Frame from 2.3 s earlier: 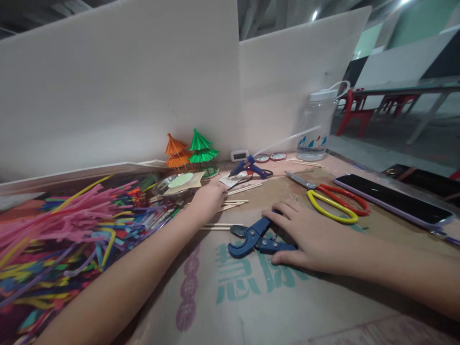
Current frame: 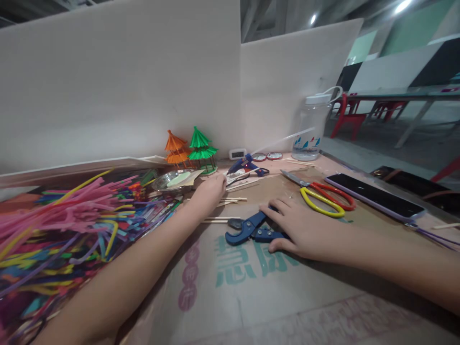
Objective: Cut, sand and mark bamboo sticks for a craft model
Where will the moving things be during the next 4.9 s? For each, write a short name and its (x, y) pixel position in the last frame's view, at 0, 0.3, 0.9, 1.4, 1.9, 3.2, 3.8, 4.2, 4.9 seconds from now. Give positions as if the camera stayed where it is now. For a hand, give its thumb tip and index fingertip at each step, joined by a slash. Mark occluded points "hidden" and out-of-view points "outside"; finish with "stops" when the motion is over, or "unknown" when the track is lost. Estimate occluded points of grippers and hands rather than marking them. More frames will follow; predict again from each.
blue pipe cutter: (252, 228) (252, 228) (275, 177) (275, 182) (263, 189) stops
bamboo stick: (241, 176) (236, 183) (207, 151) (204, 156) (222, 186) (225, 188) (225, 188) (222, 187) (221, 186)
left hand: (227, 186)/(225, 185) (222, 194)/(222, 196) (207, 173)/(214, 177) (207, 180)/(217, 180) (220, 197)/(224, 203) stops
right hand: (264, 246)/(259, 208) (276, 240)/(261, 214) (268, 198)/(268, 193) (259, 199)/(263, 188) (256, 204)/(257, 184) (256, 202)/(259, 196) (256, 201)/(262, 201) (256, 198)/(264, 201) (255, 202)/(262, 206)

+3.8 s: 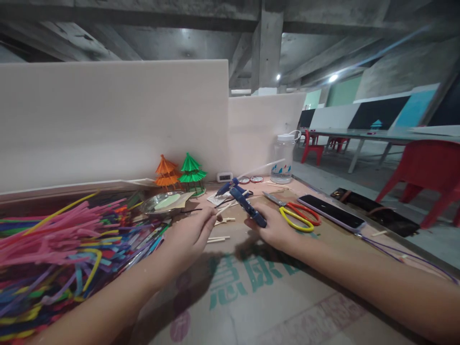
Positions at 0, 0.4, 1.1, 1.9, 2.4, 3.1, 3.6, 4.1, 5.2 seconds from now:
blue pipe cutter: (249, 208) (248, 205) (247, 207) (247, 205) (240, 229) (237, 236) (234, 234) (238, 229) (233, 248)
bamboo stick: (225, 207) (223, 207) (223, 207) (221, 208) (190, 276) (191, 299) (196, 292) (160, 281) hidden
left hand: (214, 217)/(214, 226) (215, 217)/(214, 226) (213, 215)/(213, 224) (214, 216)/(217, 221) (222, 237)/(232, 203) (226, 254)/(240, 223) (225, 252)/(237, 223) (209, 221)/(218, 203) unknown
right hand: (243, 220)/(249, 219) (244, 217)/(250, 219) (243, 221)/(249, 224) (243, 217)/(253, 222) (242, 238)/(249, 236) (239, 248)/(243, 245) (238, 249)/(245, 246) (246, 237)/(248, 228) (253, 247)/(246, 237)

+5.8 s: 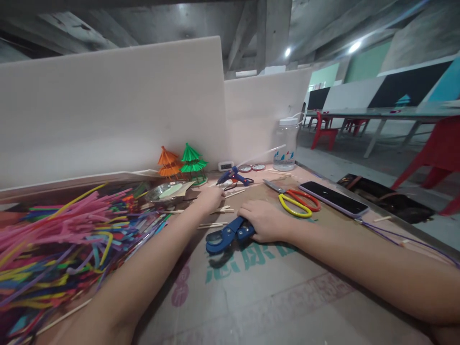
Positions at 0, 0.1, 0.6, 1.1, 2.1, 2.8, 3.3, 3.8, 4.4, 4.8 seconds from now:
blue pipe cutter: (229, 236) (230, 235) (246, 197) (244, 201) (245, 202) (243, 197) (242, 197) (243, 198) (241, 204) (234, 210)
bamboo stick: (234, 194) (234, 194) (212, 177) (219, 195) (222, 207) (218, 203) (217, 201) (217, 203) (200, 236) (211, 211)
left hand: (228, 199)/(227, 193) (228, 197)/(226, 192) (198, 189)/(204, 188) (204, 205)/(210, 207) (214, 214)/(219, 223) (213, 207)/(218, 218) (211, 206)/(217, 212) (213, 208)/(218, 217) (218, 214)/(220, 210) (227, 218)/(227, 206)
right hand: (249, 231)/(240, 221) (250, 231)/(239, 219) (240, 206)/(239, 193) (240, 210)/(237, 192) (242, 211)/(245, 205) (240, 209)/(249, 211) (240, 208)/(249, 212) (239, 209)/(249, 211) (240, 211)/(249, 214) (240, 218)/(244, 216)

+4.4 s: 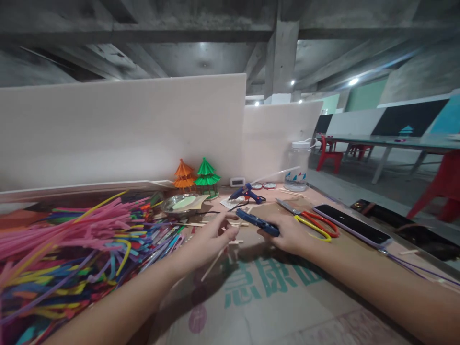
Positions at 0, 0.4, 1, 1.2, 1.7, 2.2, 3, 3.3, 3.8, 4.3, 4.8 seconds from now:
blue pipe cutter: (257, 222) (248, 228) (250, 231) (250, 232) (265, 203) (250, 234) (257, 246) (250, 286) (253, 277) (266, 203) (293, 201)
bamboo stick: (219, 254) (232, 228) (232, 223) (233, 223) (235, 201) (210, 277) (188, 266) hidden hidden hidden hidden
left hand: (239, 231)/(239, 227) (251, 237)/(247, 224) (246, 231)/(241, 224) (248, 232)/(242, 223) (225, 212)/(226, 219) (233, 242)/(246, 215) (218, 221)/(228, 206) (225, 215)/(237, 216) (317, 195)/(323, 173) (216, 221)/(219, 215) (250, 240)/(252, 233)
right hand: (258, 230)/(265, 234) (258, 238)/(261, 236) (259, 237)/(260, 232) (262, 237)/(261, 232) (259, 216)/(265, 221) (254, 241)/(262, 242) (265, 244)/(263, 240) (264, 262)/(261, 255) (263, 262)/(258, 253) (268, 214)/(267, 209) (270, 199)/(276, 218)

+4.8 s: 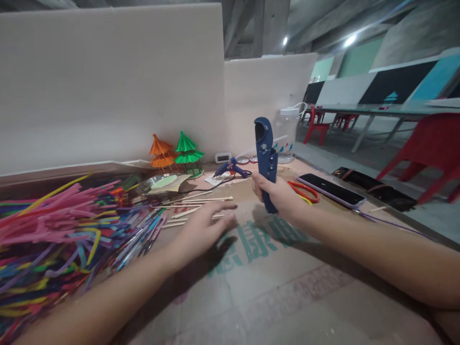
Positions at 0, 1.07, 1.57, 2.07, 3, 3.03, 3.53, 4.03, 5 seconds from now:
blue pipe cutter: (267, 163) (282, 166) (268, 166) stops
yellowish sandpaper sheet: (173, 183) (173, 183) (173, 183) (173, 183) (192, 178) (206, 189) (238, 240) stops
right hand: (252, 171)/(259, 191) (298, 171)/(297, 166) (282, 172)/(277, 165) (269, 183)/(272, 184) (219, 220)/(219, 221) unknown

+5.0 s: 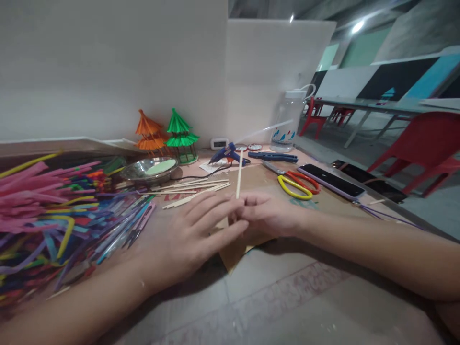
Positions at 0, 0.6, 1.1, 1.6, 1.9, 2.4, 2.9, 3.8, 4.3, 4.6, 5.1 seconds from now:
scissors with yellow and red handles: (292, 179) (287, 174) (284, 171) (260, 191) (256, 202) (256, 203) (255, 202) (258, 196) (258, 203) stops
bamboo stick: (239, 175) (218, 159) (207, 156) (216, 162) (220, 172) (221, 175) (221, 174) (216, 163) (218, 173) (218, 174) (221, 175)
left hand: (221, 232)/(245, 224) (217, 167)/(228, 157) (203, 160)/(215, 172) (209, 167)/(217, 182) (217, 178)/(217, 196) (218, 181)/(218, 197) (215, 182)/(216, 196) (210, 169)/(209, 195) (217, 174)/(223, 192) (216, 175)/(216, 196) (218, 180)/(220, 195)

